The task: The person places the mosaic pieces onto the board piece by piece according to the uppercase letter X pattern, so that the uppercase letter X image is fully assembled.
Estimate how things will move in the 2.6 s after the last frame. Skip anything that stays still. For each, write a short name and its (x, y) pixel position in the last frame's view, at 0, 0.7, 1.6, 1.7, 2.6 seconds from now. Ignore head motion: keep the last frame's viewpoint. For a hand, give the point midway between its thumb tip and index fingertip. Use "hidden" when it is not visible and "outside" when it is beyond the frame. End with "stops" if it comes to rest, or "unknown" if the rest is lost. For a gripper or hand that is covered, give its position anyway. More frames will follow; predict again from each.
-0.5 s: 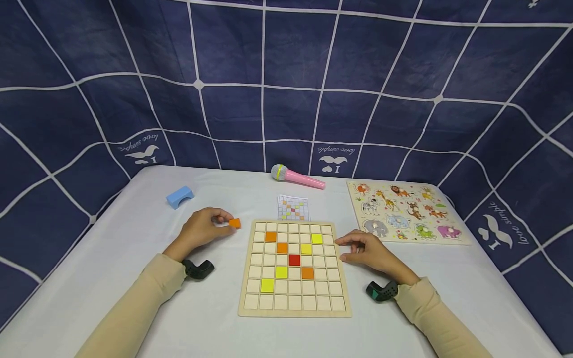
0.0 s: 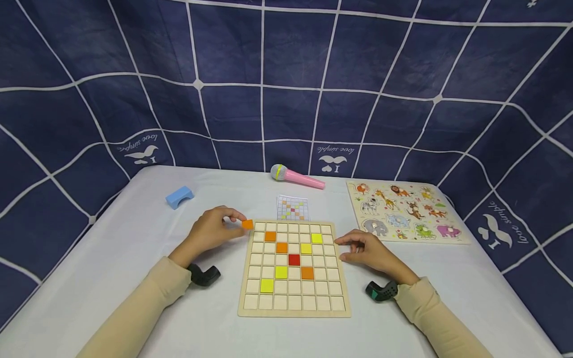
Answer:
orange square mosaic tile: (248, 225) (278, 243) (311, 279) (314, 283) (323, 287)
left hand: (239, 228) (271, 249) (306, 285) (310, 288) (320, 296)

